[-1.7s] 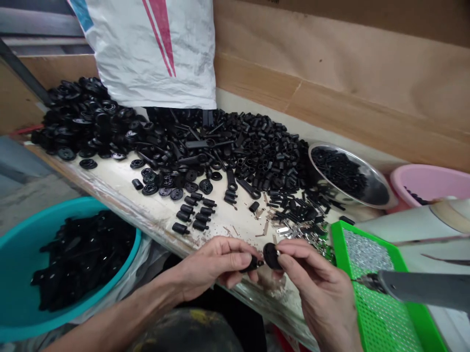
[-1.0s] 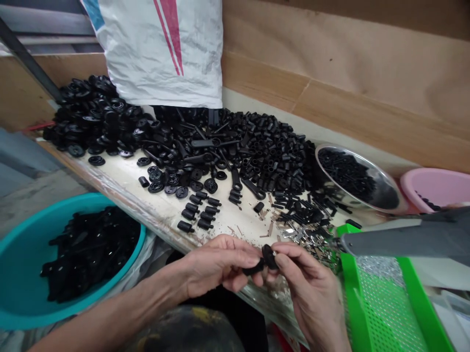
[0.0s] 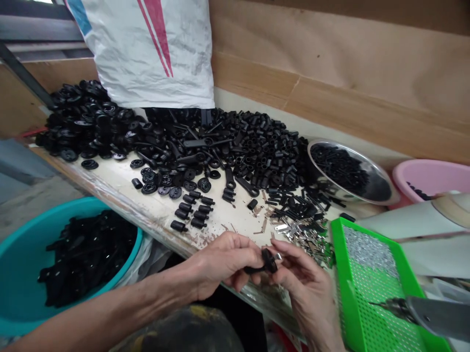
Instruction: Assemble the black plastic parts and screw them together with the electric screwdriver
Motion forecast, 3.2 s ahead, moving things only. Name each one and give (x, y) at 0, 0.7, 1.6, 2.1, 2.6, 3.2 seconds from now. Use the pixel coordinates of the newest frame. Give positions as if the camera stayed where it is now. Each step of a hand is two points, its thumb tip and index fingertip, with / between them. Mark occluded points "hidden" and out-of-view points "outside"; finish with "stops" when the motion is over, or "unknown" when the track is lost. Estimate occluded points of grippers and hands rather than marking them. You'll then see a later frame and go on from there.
black plastic disc: (269, 260) (275, 268) (267, 252) (271, 255) stops
black plastic cylinder with peg: (253, 268) (262, 271) (256, 250) stops
flat metal strip: (278, 256) (286, 267) hidden hidden hidden hidden
left hand: (268, 260)/(270, 274) (271, 265)/(264, 261) (252, 258)/(269, 250) (255, 254)/(271, 250) (255, 260)/(270, 258) (259, 262)/(274, 255)
right hand: (270, 270)/(276, 244) (273, 278)/(272, 258) (265, 260)/(268, 240) (267, 266)/(270, 243) stops

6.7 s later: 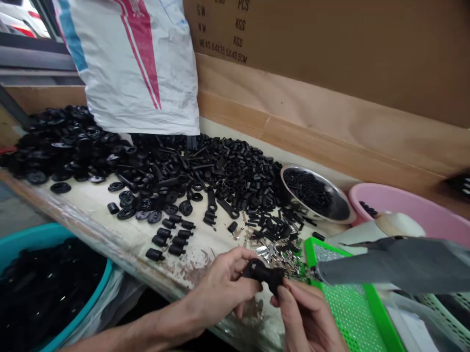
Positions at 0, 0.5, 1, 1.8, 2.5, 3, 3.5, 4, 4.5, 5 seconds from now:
grey electric screwdriver: (393, 266) (393, 266) (393, 266) (393, 266) (393, 266) outside outside outside outside outside
black plastic disc: (276, 281) (262, 271) (258, 267) (258, 270) (271, 299) (314, 335) (315, 339) (316, 339) stops
flat metal strip: hidden hidden hidden hidden (276, 307) (321, 343) (322, 345) (323, 346) (324, 342) (323, 341)
black plastic crank arm: (252, 272) (242, 272) (243, 273) (249, 273) (257, 298) outside outside outside outside outside
left hand: (262, 288)/(262, 268) (250, 281)/(256, 260) (250, 281)/(255, 256) (241, 283)/(251, 253) (273, 301)/(272, 289) (321, 332)/(312, 328) (320, 338)/(314, 335) (320, 339)/(315, 336) (322, 335)/(319, 339) (319, 337)/(320, 340)
right hand: (280, 294)/(282, 289) (266, 281)/(266, 279) (261, 278)/(262, 277) (256, 283)/(264, 263) (283, 323)/(287, 292) (427, 310)/(430, 300) (413, 304)/(401, 291) (404, 302)/(393, 289) outside/(434, 302) (432, 333)/(397, 301)

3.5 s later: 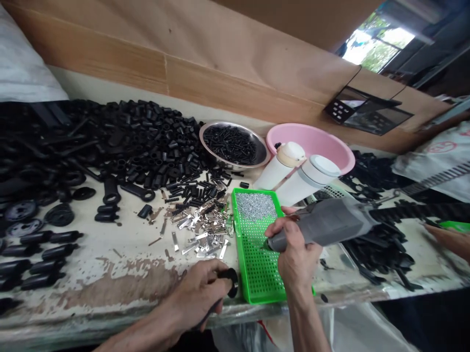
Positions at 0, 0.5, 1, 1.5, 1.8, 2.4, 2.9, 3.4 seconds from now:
grey electric screwdriver: (323, 224) (318, 225) (304, 240) (284, 247) (276, 245) (309, 226) (314, 215) (308, 216)
right hand: (286, 221)/(284, 213) (282, 222)/(280, 213) (307, 236)/(290, 217) (279, 250)/(267, 229) (276, 251)/(266, 228) (290, 226)/(282, 213) (285, 216)/(282, 208) (276, 217)/(276, 208)

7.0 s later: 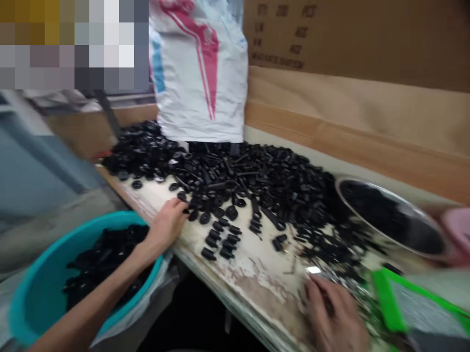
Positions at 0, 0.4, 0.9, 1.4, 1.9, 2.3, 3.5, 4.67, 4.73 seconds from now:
black plastic disc: hidden (201, 204) (285, 286) (295, 304) (290, 311) (298, 320) (301, 321) (272, 324) (272, 326)
flat metal strip: hidden (319, 291) (335, 306) (309, 305) (299, 316) hidden (307, 322) hidden hidden
left hand: (197, 216)/(199, 215) (201, 203)/(201, 198) (283, 273)/(291, 273) (293, 284)/(301, 294) (296, 285)/(295, 317) (300, 289)/(304, 329) (306, 315)/(309, 310) (286, 321)/(283, 310) (283, 321)/(281, 310)
right hand: (324, 300)/(316, 292) (322, 307)/(320, 303) (359, 344)/(351, 320) (340, 348)/(315, 316) outside/(306, 337) (321, 338)/(305, 324) (312, 329)/(305, 324) unknown

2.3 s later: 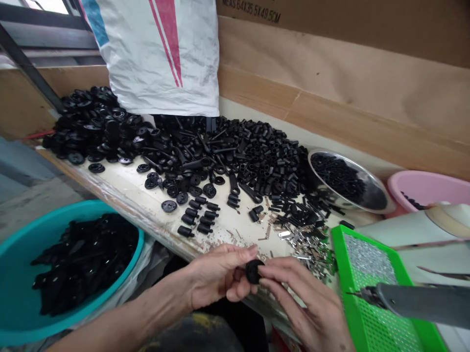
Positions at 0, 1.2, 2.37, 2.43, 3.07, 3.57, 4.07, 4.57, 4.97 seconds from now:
black plastic disc: (254, 271) (258, 271) (232, 280) (232, 281) (241, 268) (247, 259) (259, 262) (278, 262) (266, 254)
flat metal strip: hidden (264, 270) hidden hidden hidden (238, 259) (265, 262) (266, 263) (257, 255)
black plastic cylinder with peg: (185, 232) (185, 232) (185, 232) (185, 232) (184, 233) (212, 241) (243, 253) (246, 258) (249, 259)
left hand: (257, 245)/(260, 276) (262, 266)/(266, 260) (243, 275)/(244, 266) (240, 275)/(242, 266) (181, 233)/(185, 232) (208, 243)/(216, 240) (242, 263)/(246, 247) (253, 269)/(250, 250) (260, 271)/(253, 255)

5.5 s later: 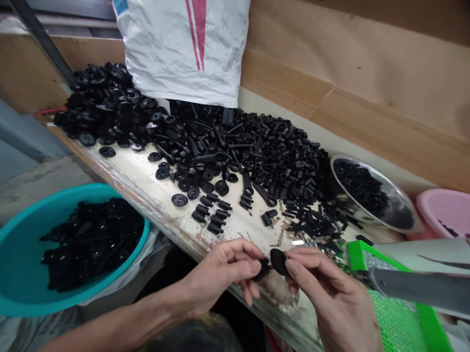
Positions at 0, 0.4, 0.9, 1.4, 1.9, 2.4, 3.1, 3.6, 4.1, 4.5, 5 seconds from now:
black plastic disc: (279, 262) (281, 267) (288, 270) (293, 275) (293, 285) (287, 275) (286, 279) (289, 285) (293, 284) stops
flat metal strip: (270, 264) (274, 268) (280, 274) (286, 280) (303, 282) (300, 272) (300, 278) (304, 285) (307, 280) stops
black plastic cylinder with peg: (260, 269) (264, 283) (269, 288) (271, 288) (274, 294) (275, 281) (274, 282) (278, 286) (279, 289) (280, 287) (277, 284)
left hand: (264, 266)/(264, 263) (270, 273)/(276, 282) (278, 279)/(280, 283) (280, 280)/(284, 284) (281, 286)/(284, 291) (283, 282)/(281, 273) (282, 278)/(274, 269) (285, 283)/(275, 278) (284, 278)/(282, 274) (283, 271)/(281, 274) (284, 273)/(287, 286)
right hand: (289, 264)/(288, 266) (293, 269)/(290, 266) (299, 270)/(295, 265) (302, 286)/(300, 263) (298, 295)/(291, 273) (287, 283)/(283, 265) (288, 290)/(286, 269) (285, 293)/(284, 271) (297, 295)/(293, 273) (298, 296)/(296, 271) (295, 298)/(295, 276)

